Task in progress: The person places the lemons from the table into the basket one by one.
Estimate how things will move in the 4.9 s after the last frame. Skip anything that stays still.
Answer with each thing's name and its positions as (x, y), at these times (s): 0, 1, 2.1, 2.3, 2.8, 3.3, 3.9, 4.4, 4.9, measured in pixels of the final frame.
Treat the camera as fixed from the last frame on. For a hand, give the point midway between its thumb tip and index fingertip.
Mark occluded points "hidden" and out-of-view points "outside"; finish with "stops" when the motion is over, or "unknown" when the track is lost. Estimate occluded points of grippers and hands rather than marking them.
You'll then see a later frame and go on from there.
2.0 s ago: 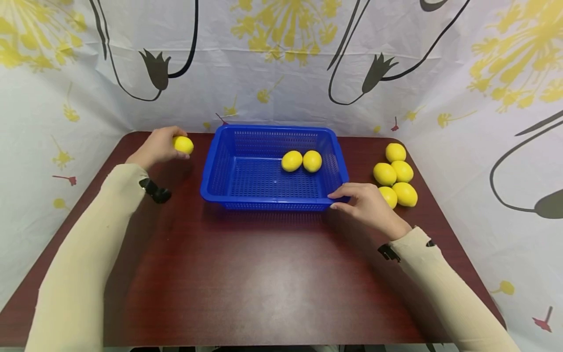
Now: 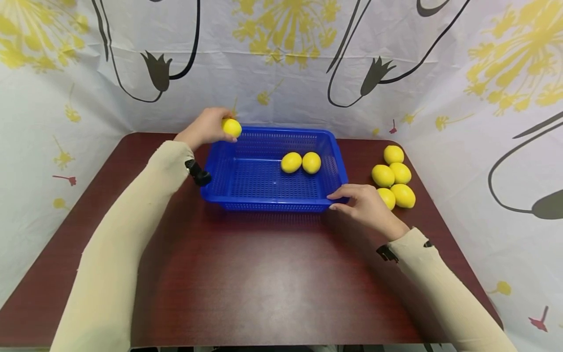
yellow lemon: (231, 128) (261, 139) (276, 149) (277, 151) (279, 154) (279, 159) (279, 160) (276, 164) (276, 174)
left hand: (240, 130) (269, 141) (284, 152) (285, 154) (287, 157) (286, 161) (288, 161) (289, 161) (285, 156)

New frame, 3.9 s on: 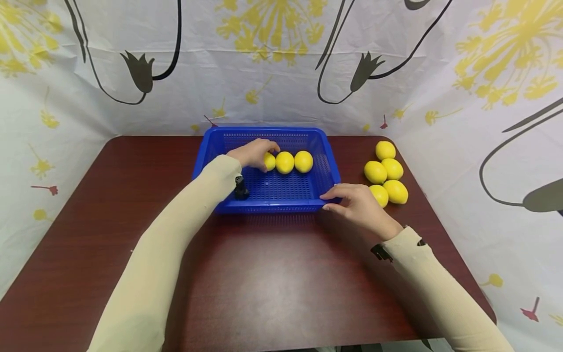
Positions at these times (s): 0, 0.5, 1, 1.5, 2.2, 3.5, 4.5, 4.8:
yellow lemon: (268, 161) (266, 166) (265, 176) stops
left hand: (279, 161) (280, 161) (276, 156) (268, 147) (253, 134) (224, 141) (217, 176) (214, 187)

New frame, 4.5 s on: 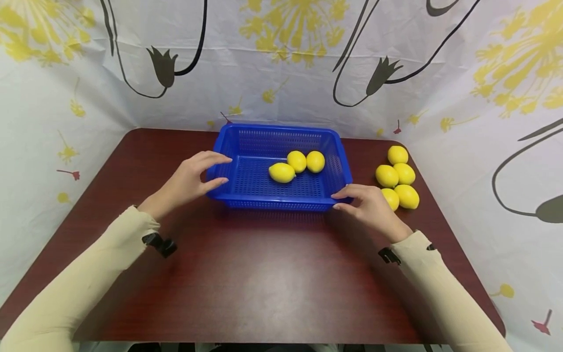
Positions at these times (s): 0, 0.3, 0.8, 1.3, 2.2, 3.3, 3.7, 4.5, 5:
left hand: (234, 171) (231, 182) (228, 194) (226, 198) stops
right hand: (338, 203) (338, 202) (338, 202) (338, 203) (345, 197) (384, 195) (386, 202) stops

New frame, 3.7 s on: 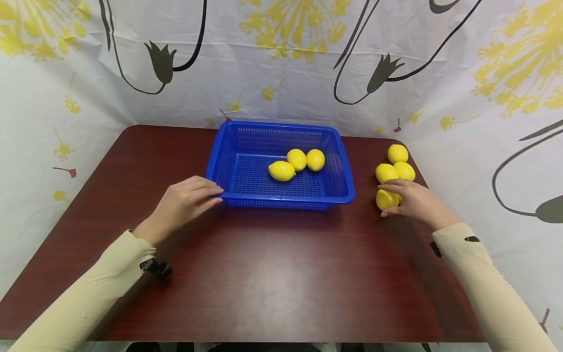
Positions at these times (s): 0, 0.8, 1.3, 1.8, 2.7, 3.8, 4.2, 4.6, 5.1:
yellow lemon: (387, 199) (386, 200) (384, 200) (384, 200) (386, 196) (383, 166) (377, 152) (366, 141) (347, 132)
right hand: (386, 201) (387, 203) (385, 201) (385, 202) (387, 197) (384, 167) (379, 154) (367, 143) (348, 134)

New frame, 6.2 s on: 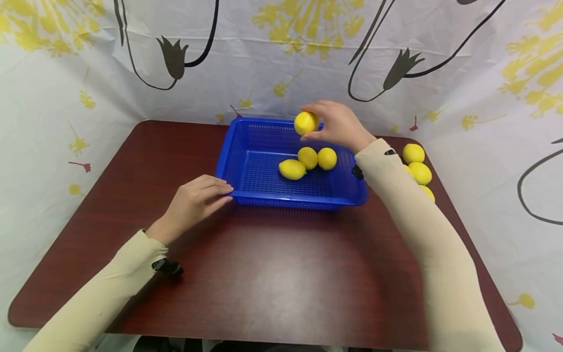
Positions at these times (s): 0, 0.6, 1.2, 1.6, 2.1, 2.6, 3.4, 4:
yellow lemon: (306, 123) (287, 130) (278, 140) (275, 146) (273, 150) (273, 152) stops
right hand: (306, 125) (287, 132) (279, 142) (277, 149) (276, 153) (274, 155) (275, 159) (278, 159)

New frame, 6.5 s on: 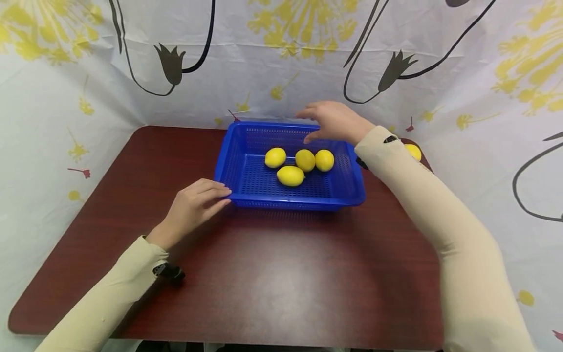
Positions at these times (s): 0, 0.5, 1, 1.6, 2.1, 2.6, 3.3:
right hand: (306, 131) (327, 140) (344, 147) (365, 144) (386, 143) (407, 157) (418, 180)

